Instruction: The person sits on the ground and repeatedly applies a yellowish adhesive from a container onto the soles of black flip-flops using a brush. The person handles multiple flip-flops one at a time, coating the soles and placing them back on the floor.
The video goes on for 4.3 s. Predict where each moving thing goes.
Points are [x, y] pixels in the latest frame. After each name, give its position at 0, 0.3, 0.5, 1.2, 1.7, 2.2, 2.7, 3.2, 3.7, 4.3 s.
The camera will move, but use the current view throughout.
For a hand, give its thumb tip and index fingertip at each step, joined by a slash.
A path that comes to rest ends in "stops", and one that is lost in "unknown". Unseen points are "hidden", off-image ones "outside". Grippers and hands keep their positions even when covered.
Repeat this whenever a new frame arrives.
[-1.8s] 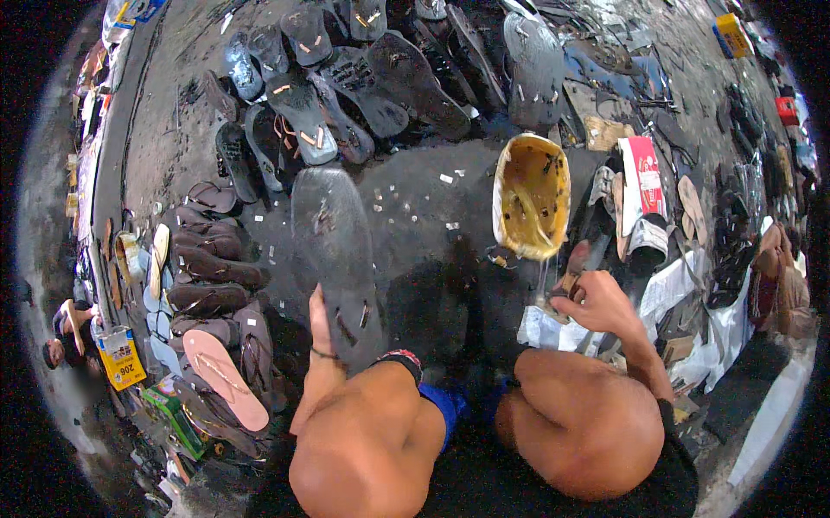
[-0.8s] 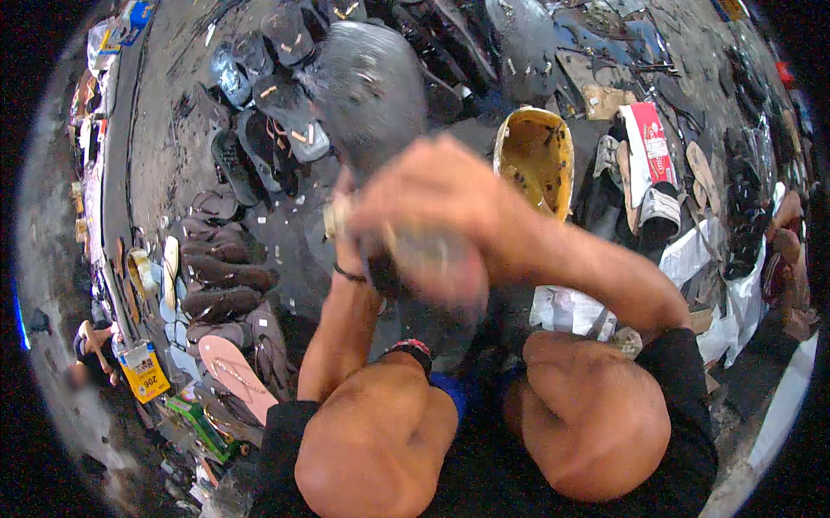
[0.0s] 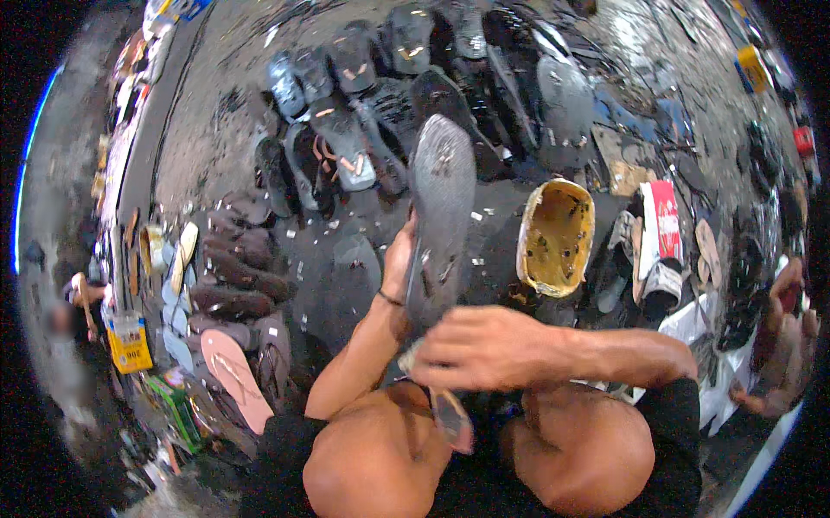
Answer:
wooden-handled glue brush: [438, 395] [457, 351] [501, 293] [596, 228] [595, 270] [432, 294] [455, 203] [457, 308] [590, 297] [465, 337]
dark flip-flop with black sole: [438, 220] [403, 206] [373, 203] [304, 153] stops
brown flip-flop with black sole: [357, 272] [357, 272] [357, 272] [365, 280] [403, 273] [427, 250] [417, 277] [375, 254] [389, 297] [378, 202]
left hand: [413, 211]/[450, 218] [377, 207]/[401, 193] [356, 215]/[381, 207] [379, 304]/[343, 281] [437, 283]/[411, 248] [392, 219]/[416, 204] [375, 242]/[398, 222] [337, 229]/[363, 213] [356, 301]/[385, 294] [345, 208]/[383, 201]
right hand: [449, 374]/[426, 374] [456, 361]/[428, 353] [482, 316]/[479, 297] [574, 231]/[586, 223] [596, 268]/[579, 262] [441, 299]/[419, 293] [447, 238]/[444, 214] [447, 334]/[441, 317] [576, 305]/[584, 288] [459, 337]/[435, 309]

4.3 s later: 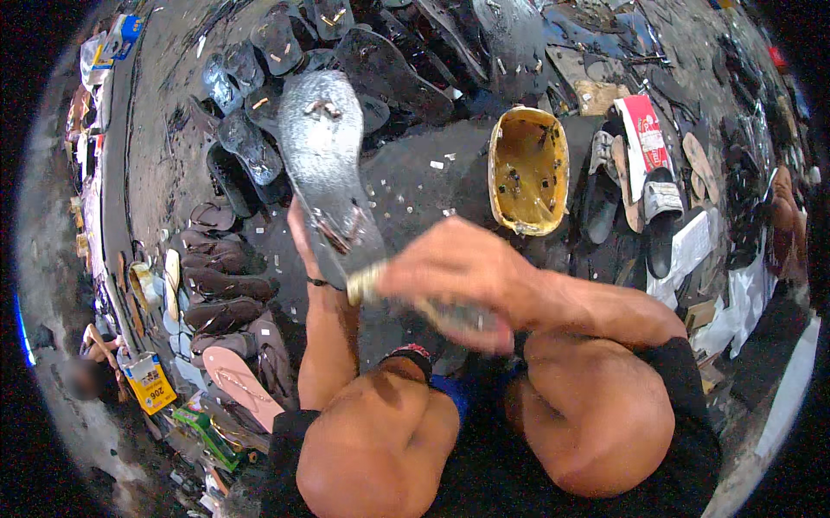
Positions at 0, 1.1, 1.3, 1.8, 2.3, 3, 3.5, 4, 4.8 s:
wooden-handled glue brush: [428, 303] [457, 226] [481, 218] [553, 147] [555, 201] [427, 95] [454, 80] [425, 272] [420, 208]
brown flip-flop with black sole: [329, 175] [302, 146] [238, 100] [218, 96] stops
dark brown flip-flop with black sole: [231, 285] [231, 285] [231, 285] [220, 286] [391, 245] [407, 240] [379, 240] [339, 225] [357, 176]
left hand: [291, 192]/[327, 174] [277, 185]/[288, 165] [207, 132]/[217, 111] [225, 282]/[215, 302] [426, 275]/[405, 242] [354, 200]/[383, 181] [327, 219]/[362, 190] [292, 220]/[306, 199] [331, 186]/[371, 176]
right hand: [424, 304]/[385, 280] [435, 254]/[427, 234] [459, 240]/[455, 224] [538, 156]/[549, 146] [547, 206]/[536, 207] [419, 129]/[408, 109] [424, 98]/[427, 81] [423, 305]/[410, 293] [404, 235]/[388, 207]

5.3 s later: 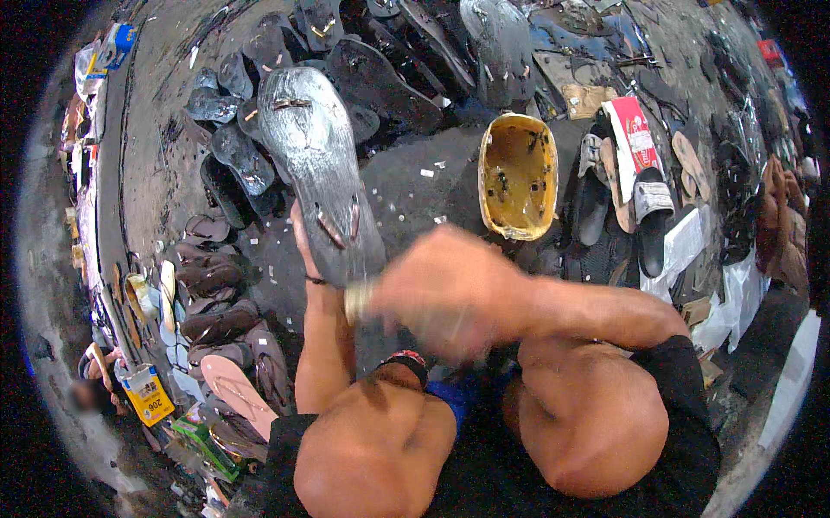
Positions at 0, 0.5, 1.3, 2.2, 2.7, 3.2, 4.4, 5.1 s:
wooden-handled glue brush: [409, 311] [431, 147] [517, 50] [562, 186] [546, 185] [460, 135] [411, 126] [561, 266]
dark brown flip-flop with black sole: [320, 175] [342, 178] [395, 177] [398, 57] stops
pink flip-flop with black sole: [239, 395] [239, 395] [239, 395] [239, 395] [374, 278] [385, 232] [347, 230] [339, 264]
left hand: [300, 193]/[331, 173] [322, 202]/[355, 178] [375, 185]/[401, 168] [272, 378]/[253, 378] [393, 289]/[372, 264] [368, 196]/[382, 172] [276, 211]/[315, 161] [317, 284]/[340, 268]
right hand: [414, 323]/[375, 310] [405, 169]/[389, 151] [486, 58]/[489, 48] [549, 195]/[556, 181] [557, 187]/[534, 175] [420, 162]/[414, 139] [390, 169]/[381, 145] [552, 283]/[546, 262]

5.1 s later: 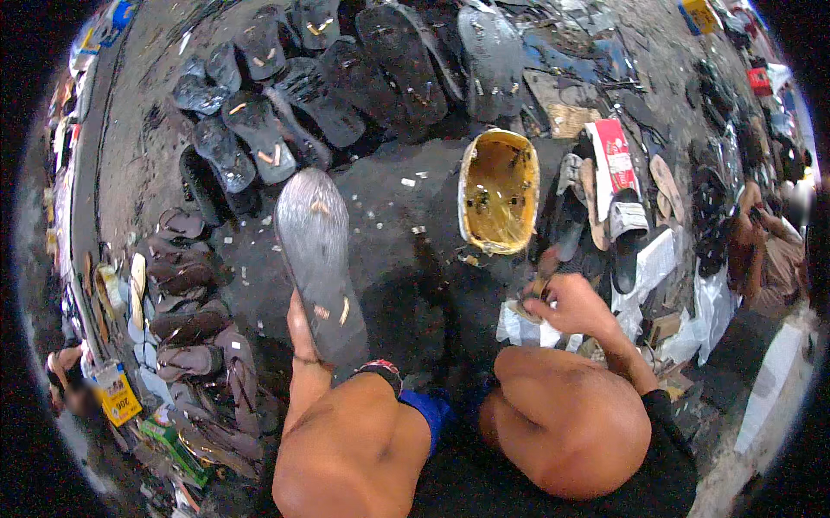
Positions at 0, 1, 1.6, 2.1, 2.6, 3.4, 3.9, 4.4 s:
wooden-handled glue brush: [541, 281] [395, 306] [389, 297] [389, 278] [445, 240] [539, 173] [545, 244] [452, 148]
pink flip-flop with black sole: [320, 265] [333, 165] [380, 161] [296, 180] [307, 276] [284, 114] stops
mauve-brown flip-flop with black sole: [240, 376] [240, 376] [240, 376] [240, 376] [240, 376] [239, 383] [356, 277] [379, 240]
left hand: [296, 284]/[320, 270] [282, 206]/[318, 188] [332, 195]/[360, 174] [284, 211]/[317, 191] [311, 299]/[311, 288] [258, 367]/[234, 369] [391, 276]/[371, 251] [343, 205]/[367, 190]
right hand: [531, 297]/[526, 276] [388, 339]/[348, 323] [380, 286]/[343, 276] [387, 269]/[370, 261] [420, 272]/[413, 254] [529, 174]/[543, 172] [540, 258]/[538, 250] [421, 164]/[415, 145]

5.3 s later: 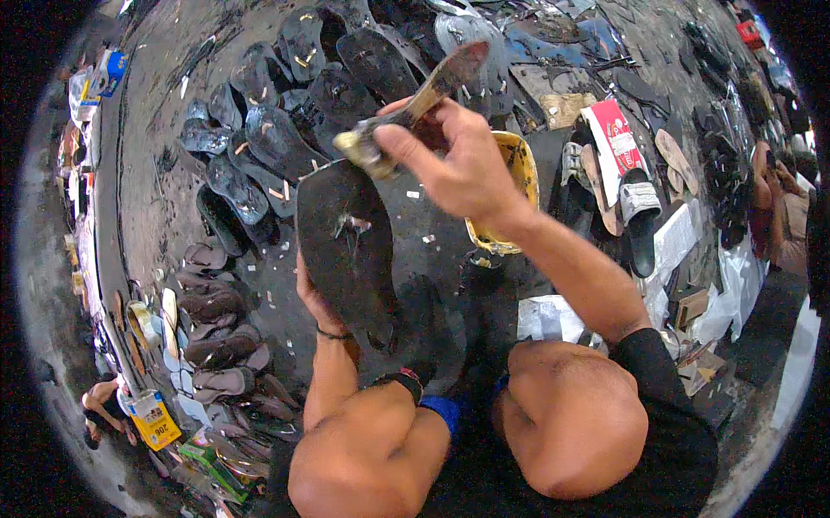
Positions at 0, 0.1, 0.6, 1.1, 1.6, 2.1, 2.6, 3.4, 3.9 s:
wooden-handled glue brush: [412, 110] [392, 106] [510, 172] [509, 213] [407, 350] [390, 383] [462, 247] [551, 162] [555, 187]
mauve-brown flip-flop with black sole: [348, 253] [340, 252] [349, 302] [322, 247] [292, 201] [329, 195] [309, 155] hidden hidden
flip-flop with gold straps: [252, 461] [252, 461] [252, 461] [252, 461] [252, 461] [252, 461] [252, 461] [252, 461] [234, 442]
left hand: [297, 246]/[321, 211] [287, 258]/[309, 221] [315, 312]/[340, 295] [310, 260]/[338, 246] [264, 232]/[301, 203] [310, 209]/[345, 192] [283, 172]/[305, 152] [313, 365]/[309, 352] [250, 436]/[233, 434]
right hand: [384, 135]/[383, 119] [372, 138]/[374, 114] [510, 183]/[518, 173] [480, 243]/[479, 216] [387, 332]/[355, 318] [385, 356]/[353, 357] [416, 273]/[404, 242] [535, 170]/[548, 167] [533, 206]/[544, 190]

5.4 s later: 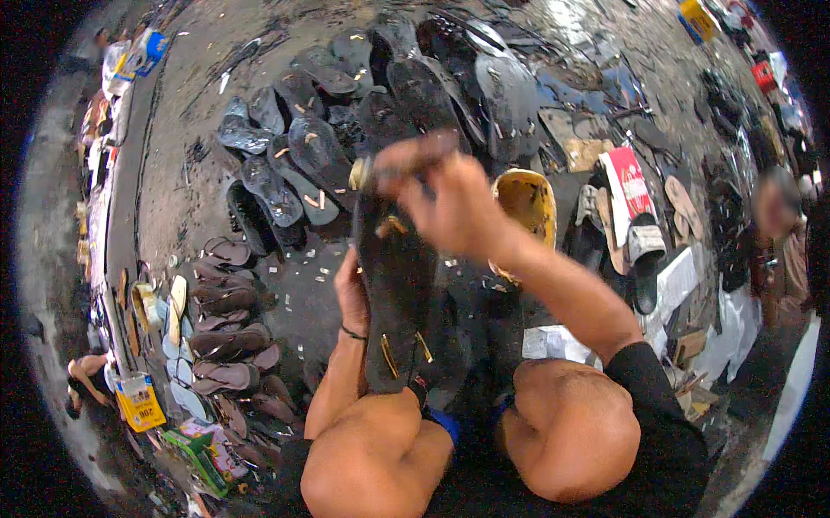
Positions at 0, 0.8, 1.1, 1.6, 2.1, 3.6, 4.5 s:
wooden-handled glue brush: [405, 158] [445, 154] [413, 126] [540, 201] [583, 245] [391, 273] [577, 233]
flip-flop with gold straps: [396, 278] [380, 265] [400, 273] [354, 297] [334, 233] [358, 191] [330, 217]
left hand: [342, 249]/[366, 232] [315, 246]/[366, 211] [342, 249]/[365, 225] [307, 299]/[345, 278] [280, 246]/[339, 212] [300, 199]/[363, 183] [293, 214]/[343, 199]
right hand: [398, 187]/[386, 165] [423, 184]/[413, 162] [413, 165]/[402, 149] [525, 211]/[529, 199] [567, 260]/[557, 244] [397, 289]/[359, 265] [556, 244]/[565, 236]

